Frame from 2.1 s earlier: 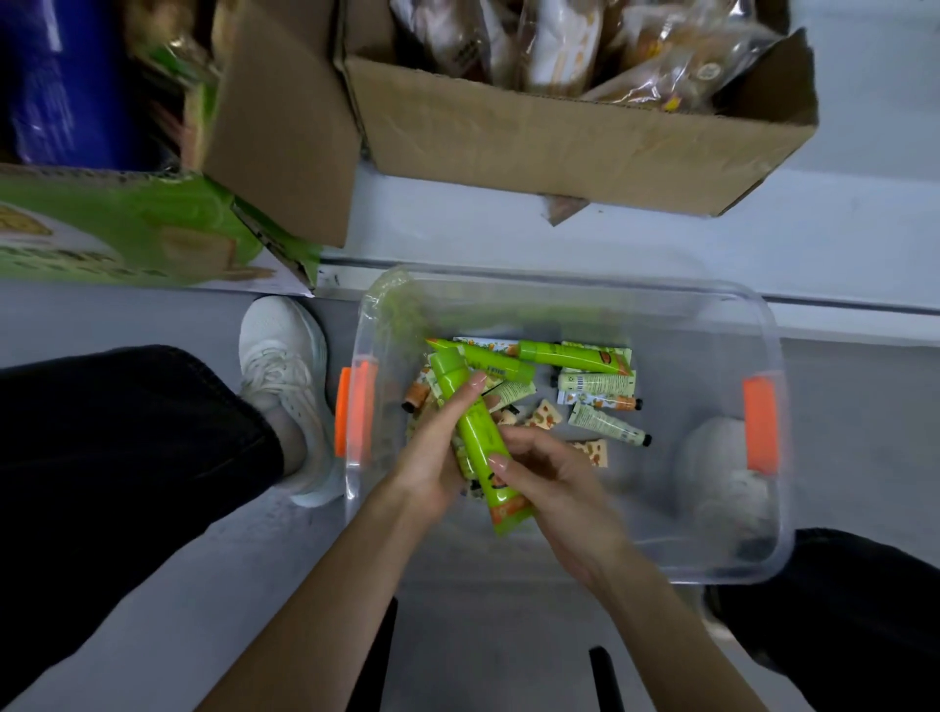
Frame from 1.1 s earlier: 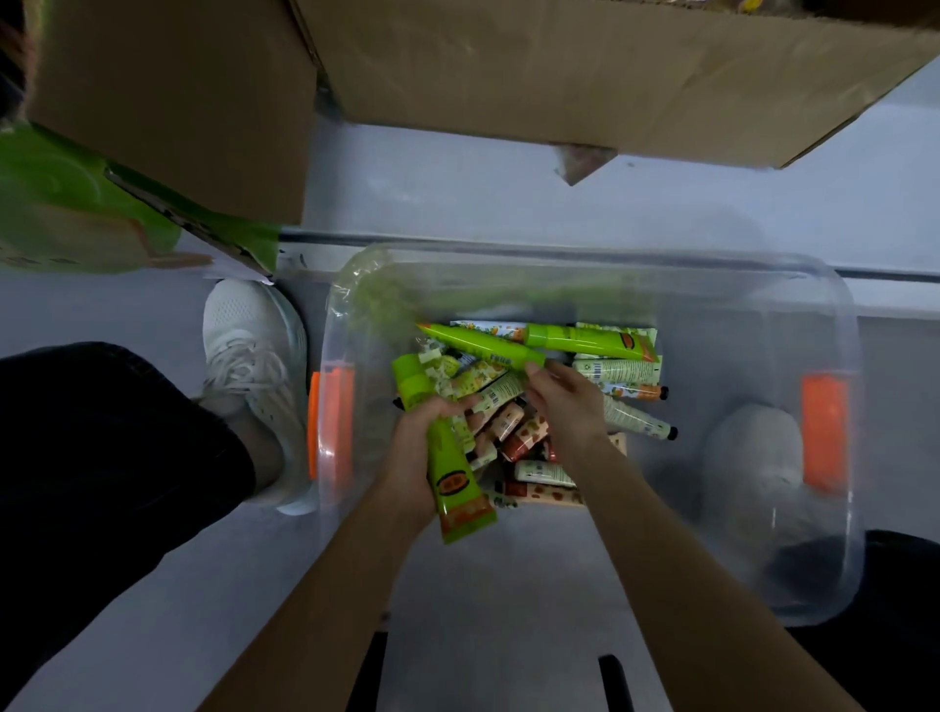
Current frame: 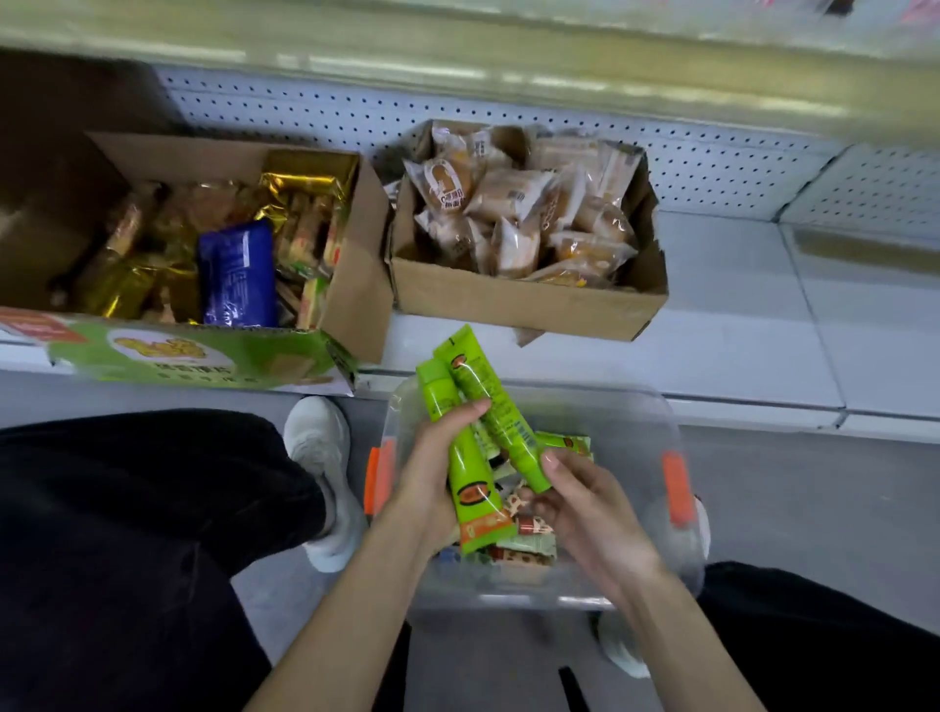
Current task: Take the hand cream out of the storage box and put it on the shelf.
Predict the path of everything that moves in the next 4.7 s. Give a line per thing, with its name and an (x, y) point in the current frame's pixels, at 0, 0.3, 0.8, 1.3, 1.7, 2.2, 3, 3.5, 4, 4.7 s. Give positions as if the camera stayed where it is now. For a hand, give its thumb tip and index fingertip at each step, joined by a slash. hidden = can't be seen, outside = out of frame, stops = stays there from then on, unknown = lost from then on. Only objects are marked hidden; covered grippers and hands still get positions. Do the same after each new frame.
large lime-green tube with orange end: (466, 458) (476, 410) (539, 352) (698, 213) outside outside outside outside outside outside
large lime-green tube with orange end: (495, 408) (532, 383) (652, 317) outside hidden outside outside outside outside outside
left hand: (501, 409)/(507, 409) (514, 356)/(527, 359) (656, 276)/(590, 263) outside unknown
right hand: (539, 457)/(517, 458) (561, 455)/(539, 419) (669, 437)/(619, 346) unknown

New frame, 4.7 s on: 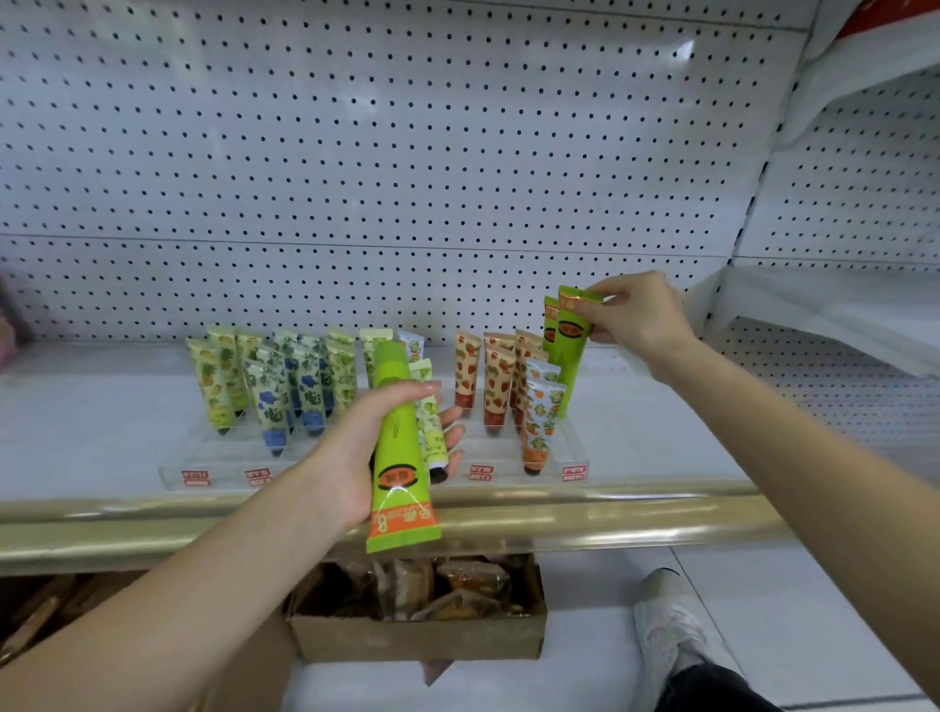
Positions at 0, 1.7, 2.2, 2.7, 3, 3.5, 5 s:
large lime-green tube with orange end: (398, 446) hidden hidden (262, 523) (250, 498) (227, 489) (238, 492)
small green leaf-patterned tube: (430, 423) (340, 520) (171, 512) (129, 441) (216, 380) (256, 389) (237, 391)
small green leaf-patterned tube: hidden hidden hidden (295, 511) (274, 472) (253, 462) (262, 455)
right hand: (567, 301)/(575, 300) (433, 388)/(425, 421) (331, 396)/(337, 418) (342, 380)/(354, 382) (376, 325)/(385, 330) (375, 347)/(388, 349) (379, 357)/(378, 345)

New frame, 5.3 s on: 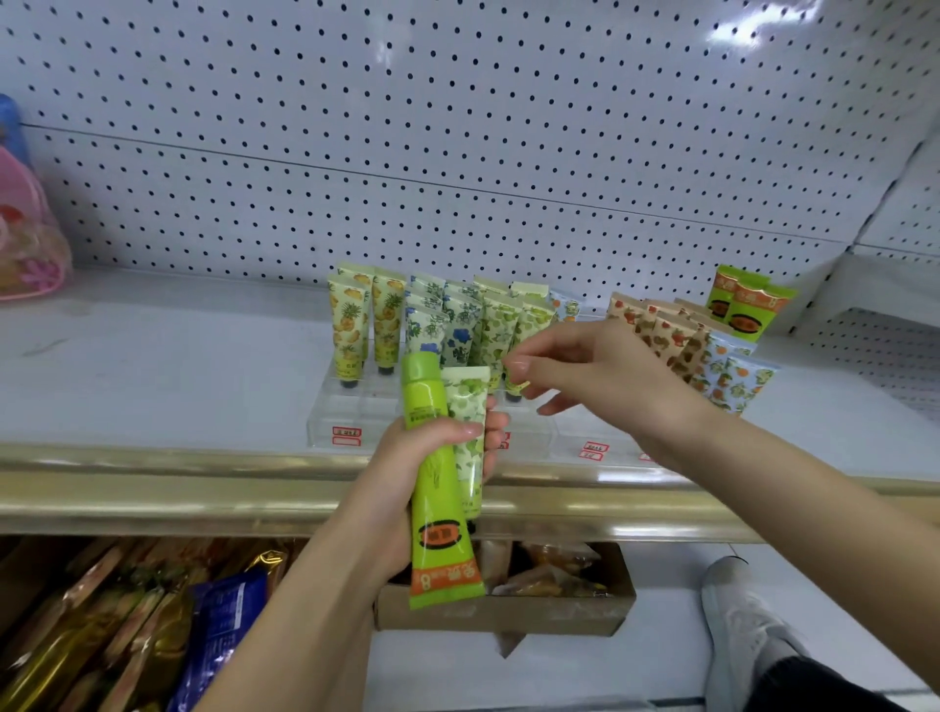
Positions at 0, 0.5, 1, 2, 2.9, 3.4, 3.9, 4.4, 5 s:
large lime-green tube with orange end: (436, 480) (436, 486) (436, 497) (413, 503) (410, 500) (412, 488) (481, 450) (679, 438) (836, 351)
small green leaf-patterned tube: (468, 446) (494, 429) (510, 424) (501, 349) (496, 362) stops
left hand: (490, 438)/(499, 407) (518, 465)/(526, 432) (512, 459)/(516, 435) (478, 437)/(441, 478) (462, 421)/(439, 467) (422, 387)/(443, 427) (492, 379)/(511, 364) (746, 439)/(719, 420) (768, 509)/(675, 417)
right hand: (509, 365)/(504, 370) (514, 369)/(519, 384) (523, 388)/(529, 390) (516, 315)/(518, 316) (504, 336)/(520, 320) (498, 344)/(515, 320) (550, 437)/(540, 430) (869, 521)/(830, 501) outside

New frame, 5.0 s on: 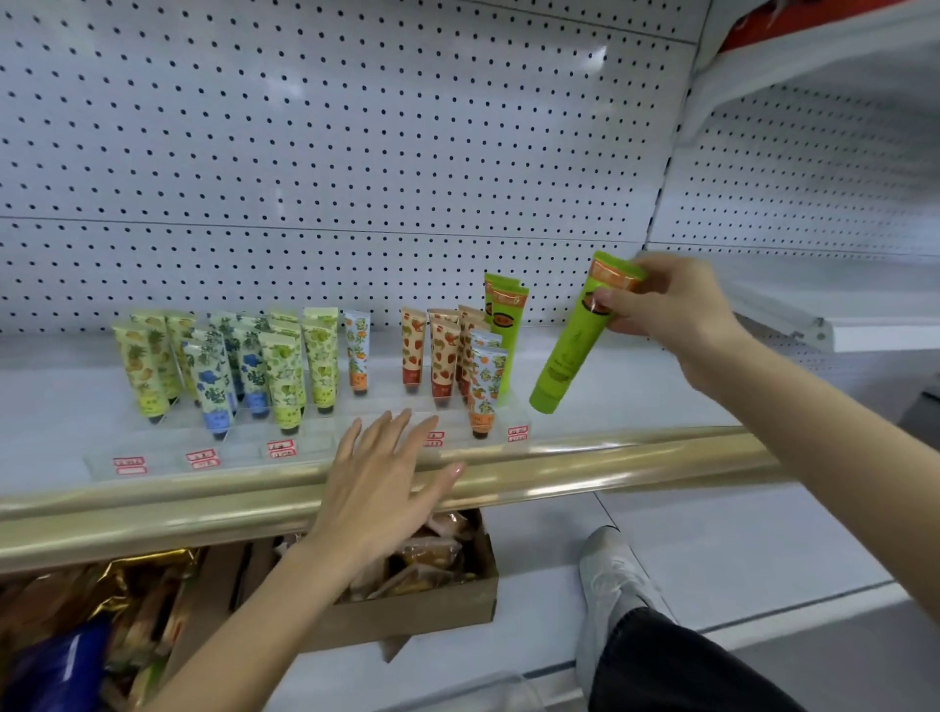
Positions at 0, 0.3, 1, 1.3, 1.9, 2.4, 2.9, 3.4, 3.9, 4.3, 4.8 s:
large lime-green tube with orange end: (583, 332) (553, 333) (527, 343) (520, 345) (520, 352) (518, 353) (518, 348) (518, 348) hidden hidden hidden
left hand: (459, 463)/(439, 404) (452, 469)/(435, 425) (453, 479)/(434, 427) (455, 479)/(434, 426) (455, 481)/(433, 427) (449, 484)/(429, 432) (442, 512)/(431, 420) outside/(358, 674) outside outside outside
right hand: (596, 295)/(606, 287) (551, 294)/(559, 283) (529, 300)/(536, 293) (524, 295)/(527, 291) (524, 309)/(528, 307) (521, 316)/(525, 311) (531, 414)/(536, 348) outside/(439, 614) outside outside outside

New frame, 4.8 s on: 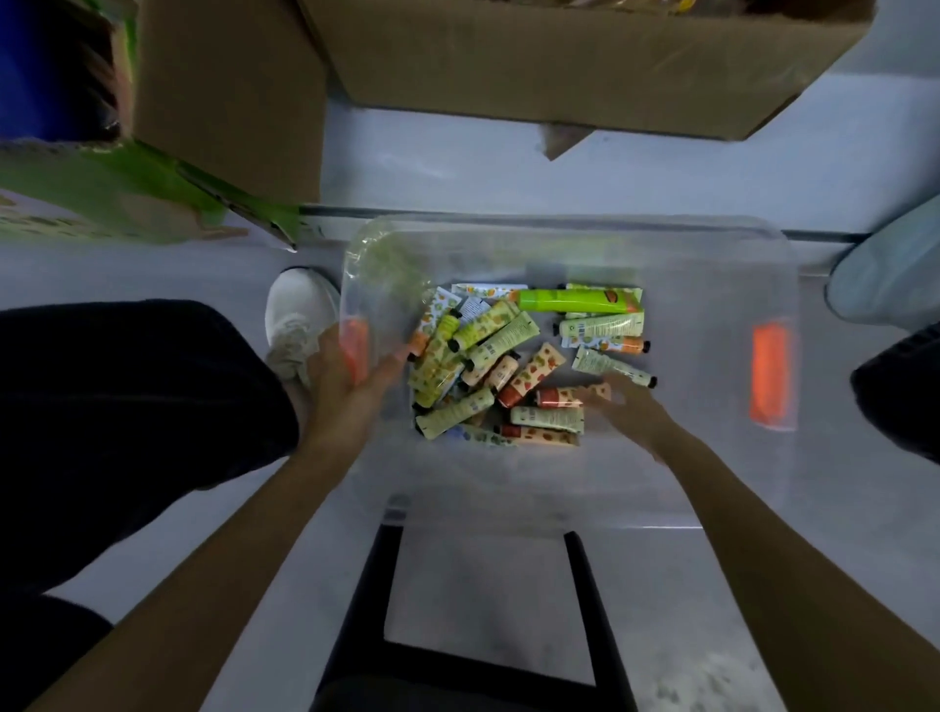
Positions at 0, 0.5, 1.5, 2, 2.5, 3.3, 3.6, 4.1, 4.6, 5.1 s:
bunch of small cream, red and pale green tubes: (548, 418) (569, 421) (562, 427) (562, 429) (579, 434) (475, 418) (433, 422) (418, 462) (365, 460) (329, 416)
left hand: (400, 350)/(359, 331) (418, 344)/(392, 329) (425, 342)/(386, 327) (428, 342)/(387, 332) (428, 342)/(389, 333) (479, 338)/(497, 336) (420, 337)/(478, 348) (451, 420)/(474, 379) (387, 420)/(413, 404) (364, 385)/(367, 376)
right hand: (576, 390)/(591, 376) (573, 417)/(595, 391) (542, 428)/(557, 415) (542, 439)/(547, 422) (562, 455)/(564, 439) (441, 440)/(430, 398) (406, 437)/(391, 400) (414, 498)/(373, 458) (421, 454)/(397, 439) (521, 439)/(522, 416)

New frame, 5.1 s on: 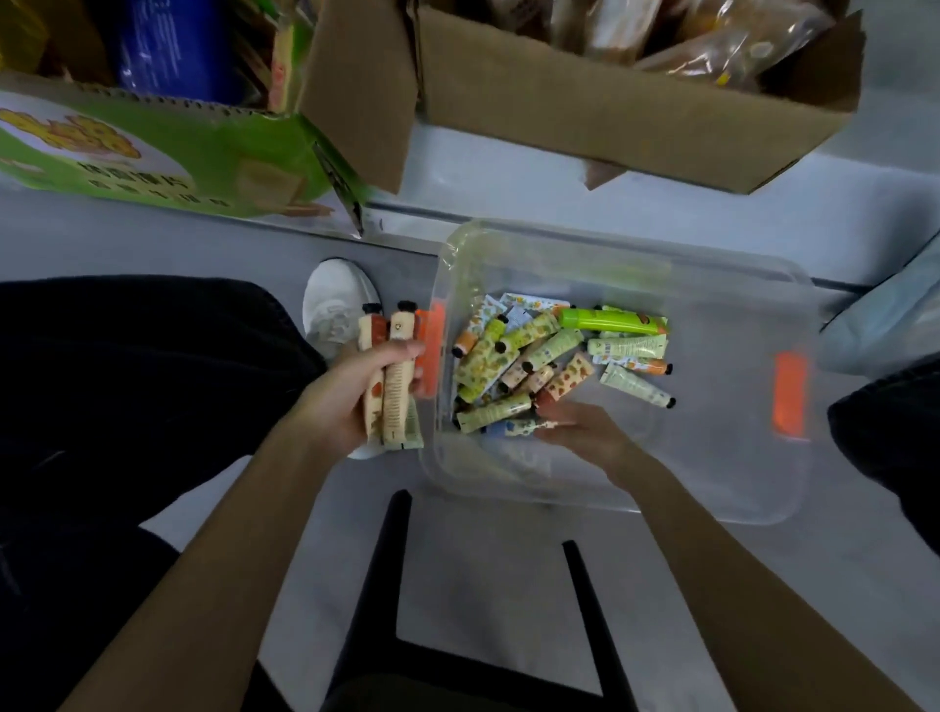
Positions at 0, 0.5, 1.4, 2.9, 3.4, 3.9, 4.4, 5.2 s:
bunch of small cream, red and pale green tubes: (389, 379) (394, 378) (442, 358) (465, 374) (473, 375) (451, 362) (460, 317) hidden
small pale green tube with barcode: (495, 413) (496, 412) (543, 363) (505, 368) (511, 369) (483, 346) (510, 283) hidden
small blue floral tube: (520, 427) (520, 427) (520, 427) (520, 427) (528, 430) (525, 430) (595, 359) hidden
left hand: (428, 351)/(428, 346) (423, 352)/(435, 344) (456, 326)/(481, 296) (525, 367)/(513, 340) (515, 359)/(525, 342) (479, 338)/(503, 329) (513, 265)/(519, 255) unknown
right hand: (538, 432)/(538, 413) (512, 417)/(517, 394) (565, 381)/(568, 392) (564, 431)/(564, 427) (541, 439)/(553, 433) (543, 434)/(555, 438) (632, 364)/(657, 368) unknown

